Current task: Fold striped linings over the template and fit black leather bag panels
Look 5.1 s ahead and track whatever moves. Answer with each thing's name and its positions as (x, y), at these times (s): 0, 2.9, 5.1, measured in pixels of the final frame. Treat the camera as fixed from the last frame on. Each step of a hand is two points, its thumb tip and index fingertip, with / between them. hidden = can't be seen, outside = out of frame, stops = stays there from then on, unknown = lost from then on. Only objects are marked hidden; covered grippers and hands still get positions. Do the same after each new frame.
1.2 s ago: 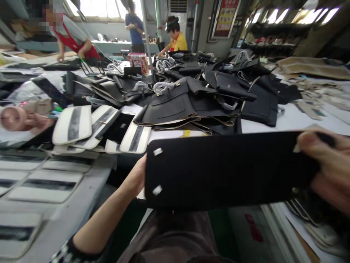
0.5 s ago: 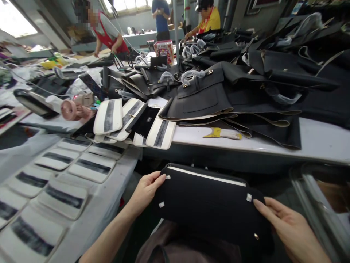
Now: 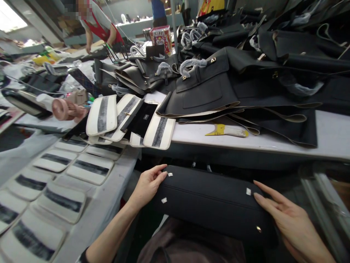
black leather base panel with metal studs: (211, 202) (203, 198) (205, 202)
left hand: (167, 173)/(167, 166) (167, 176)/(163, 169) (160, 197)/(153, 207)

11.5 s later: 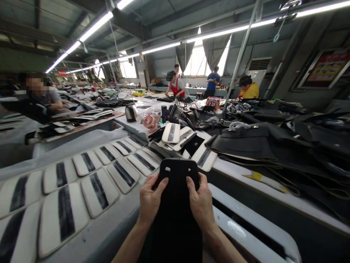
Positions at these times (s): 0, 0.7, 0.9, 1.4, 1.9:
black leather base panel with metal studs: (176, 218) (187, 222) (187, 223) (169, 224) (173, 205)
left hand: (166, 180)/(165, 174) (173, 184)/(175, 194) (171, 185)/(173, 185) (188, 196)/(190, 194) (146, 192)/(148, 183)
right hand: (191, 176)/(192, 175) (203, 179)/(202, 191) (204, 181)/(202, 192) (189, 193)/(188, 208) (208, 189)/(196, 187)

